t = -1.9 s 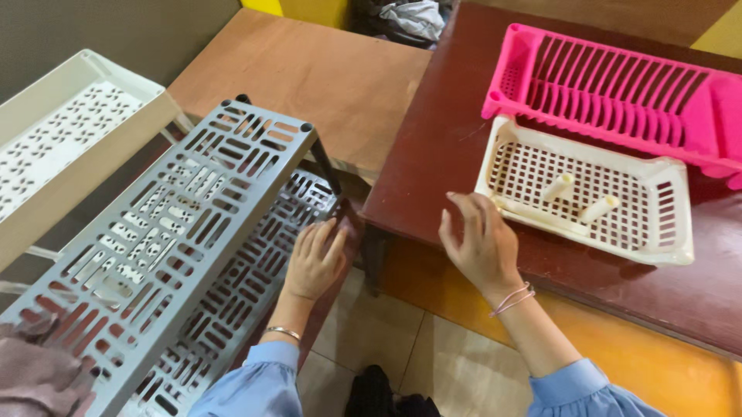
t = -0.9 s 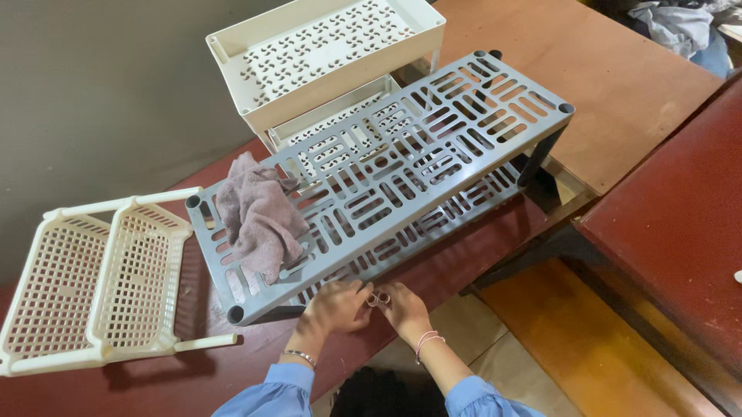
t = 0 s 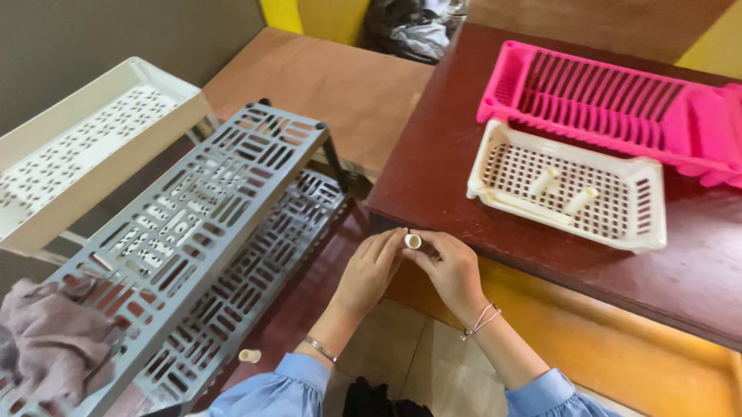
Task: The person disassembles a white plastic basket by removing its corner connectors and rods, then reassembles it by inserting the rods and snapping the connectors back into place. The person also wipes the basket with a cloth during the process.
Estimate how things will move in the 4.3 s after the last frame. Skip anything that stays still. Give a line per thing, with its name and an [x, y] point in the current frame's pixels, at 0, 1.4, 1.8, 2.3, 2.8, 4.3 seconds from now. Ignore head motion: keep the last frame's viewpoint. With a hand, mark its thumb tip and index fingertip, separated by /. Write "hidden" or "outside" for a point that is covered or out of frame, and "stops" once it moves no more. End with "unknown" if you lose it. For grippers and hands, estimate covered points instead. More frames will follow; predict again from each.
short cream connector tube: [413, 241] [561, 191] stops
short cream connector tube: [249, 356] hidden hidden hidden hidden [295, 325]
left hand: [400, 255]/[402, 231] [522, 191]/[509, 180] [518, 191]/[505, 179] [493, 225]/[485, 181] [360, 257]/[358, 220] [299, 329]/[307, 312]
right hand: [405, 253]/[413, 233] [575, 225]/[583, 219] [567, 226]/[564, 211] [570, 226]/[587, 200] [485, 234]/[493, 203] [306, 339]/[308, 318]

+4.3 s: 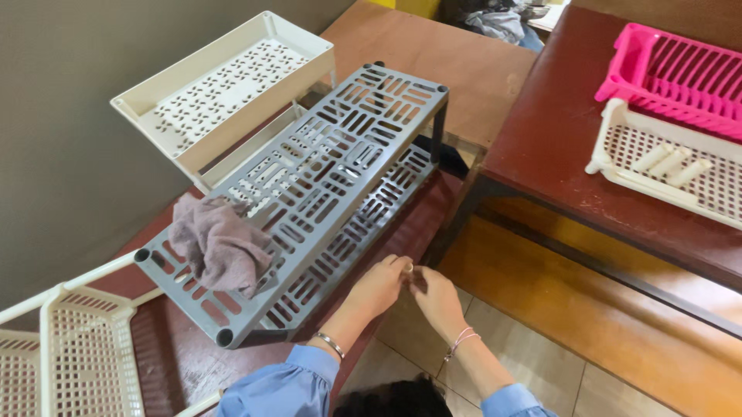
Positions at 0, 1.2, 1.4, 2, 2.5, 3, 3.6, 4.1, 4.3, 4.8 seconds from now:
cream plastic tiered basket rack: [64, 359] [64, 359] [64, 359] [64, 359] [64, 359] [64, 359] [64, 359] [43, 409] [45, 410] outside
short cream connector tube: [408, 270] [718, 173] [711, 167] [722, 165] [734, 162] hidden hidden hidden hidden hidden
long cream plastic rod: [202, 407] [202, 407] [202, 407] [202, 407] [202, 407] [202, 407] [202, 407] [193, 410] [196, 412] outside
long cream plastic rod: [147, 297] [147, 297] [147, 297] [147, 297] [147, 297] [147, 297] [147, 297] [143, 291] [136, 296] [144, 351]
long cream plastic rod: [102, 271] [102, 271] [102, 271] [102, 271] [102, 271] [102, 271] [102, 271] [101, 265] [96, 270] [91, 294]
left hand: [401, 277]/[409, 263] [633, 183]/[636, 154] [629, 183]/[636, 155] [614, 173]/[608, 135] [436, 160]/[414, 123] [212, 244]/[164, 220] [87, 380]/[20, 381] [80, 390]/[55, 391] [64, 402]/[59, 393] [22, 390]/[33, 387]
right hand: [409, 286]/[411, 269] [688, 186]/[709, 175] [680, 183]/[702, 173] [680, 180]/[730, 150] [529, 186]/[553, 149] [320, 237]/[320, 187] [212, 260]/[201, 215] [163, 272]/[141, 233] [110, 321]/[79, 288] outside

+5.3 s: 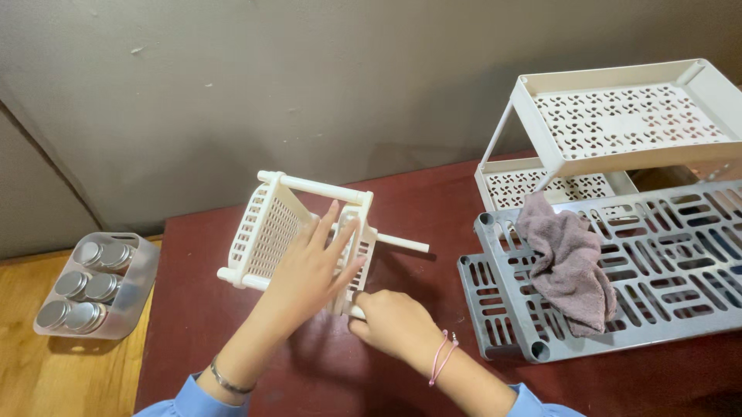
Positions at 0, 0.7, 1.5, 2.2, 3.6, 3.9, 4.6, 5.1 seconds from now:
cream plastic tiered basket rack: [301, 243] [315, 238] [315, 235] [304, 227] stops
long cream plastic rod: [365, 315] [379, 290] [386, 288] [425, 331] outside outside outside outside
long cream plastic rod: [402, 242] [404, 246] [410, 253] [413, 245] [421, 249] stops
left hand: [363, 260]/[356, 217] [367, 258]/[364, 210] [368, 255]/[370, 208] [363, 241]/[363, 197] outside outside outside outside
right hand: [356, 324]/[366, 317] [370, 298]/[382, 298] [372, 300]/[379, 308] [392, 324]/[404, 328] outside outside outside outside

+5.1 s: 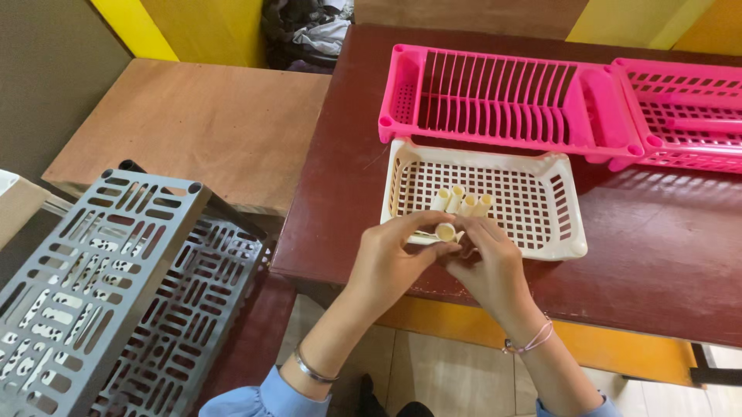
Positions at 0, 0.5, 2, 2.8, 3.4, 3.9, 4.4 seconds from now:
long cream plastic rod: [448, 234] [462, 221] [392, 284] hidden hidden hidden hidden
left hand: [450, 244]/[448, 211] [412, 236]/[416, 212] [176, 405]/[143, 365] outside outside outside outside
right hand: [445, 257]/[451, 226] [469, 217]/[470, 209] [201, 371]/[201, 314] outside outside outside outside

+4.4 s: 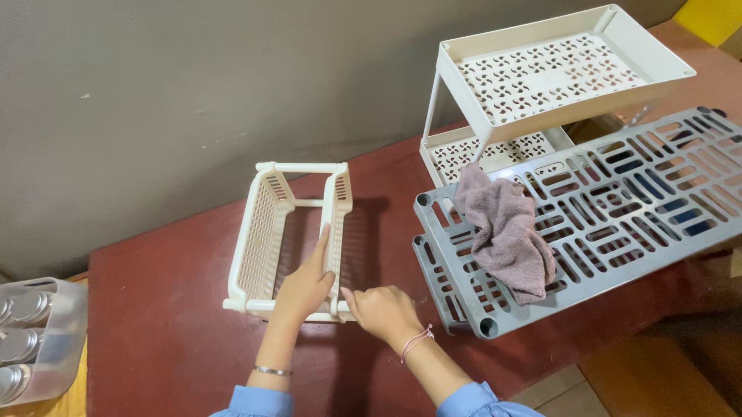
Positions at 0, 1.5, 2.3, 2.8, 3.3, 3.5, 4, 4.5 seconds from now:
cream plastic tiered basket rack: [292, 241] [305, 237] [309, 240] [312, 238] [302, 237] [296, 236] [292, 229] [293, 220]
long cream plastic rod: [362, 307] [364, 313] [364, 314] [364, 319] [406, 341] [386, 321] [416, 331] [683, 368]
long cream plastic rod: hidden [374, 323] hidden hidden [373, 321] [362, 319] [351, 313] [361, 312]
left hand: [331, 275]/[324, 223] [333, 278]/[337, 226] [334, 278]/[339, 227] [333, 279]/[339, 228] [331, 276]/[335, 224] [333, 272]/[333, 223] [335, 258]/[338, 239] [601, 361]/[622, 327]
right hand: [346, 294]/[364, 310] [355, 299]/[367, 326] [353, 295]/[365, 317] [360, 308]/[371, 321] [413, 346]/[411, 347] [383, 330]/[384, 311] [405, 344]/[416, 308] [643, 364]/[673, 344]

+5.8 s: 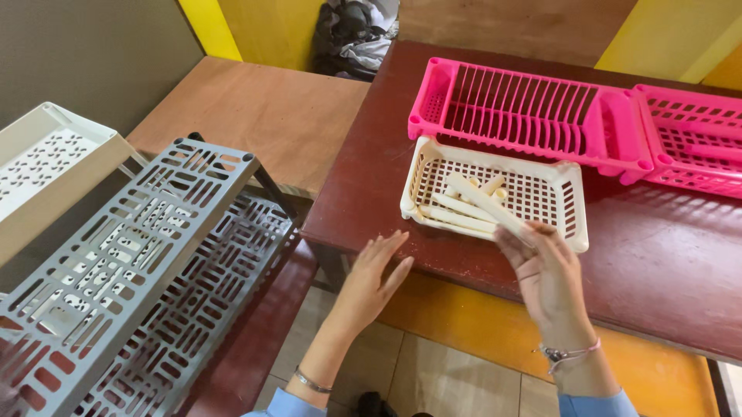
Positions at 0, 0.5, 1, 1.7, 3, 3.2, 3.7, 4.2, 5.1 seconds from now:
long cream plastic rod: [492, 208] [468, 211] [470, 208] [447, 216] hidden hidden hidden hidden hidden
left hand: [408, 263]/[402, 234] [437, 233]/[458, 203] [410, 236]/[416, 212] [290, 304]/[282, 265] outside outside outside outside outside
right hand: [527, 234]/[526, 228] [468, 235]/[474, 209] [482, 227]/[496, 212] [319, 260]/[325, 237] outside outside outside outside outside

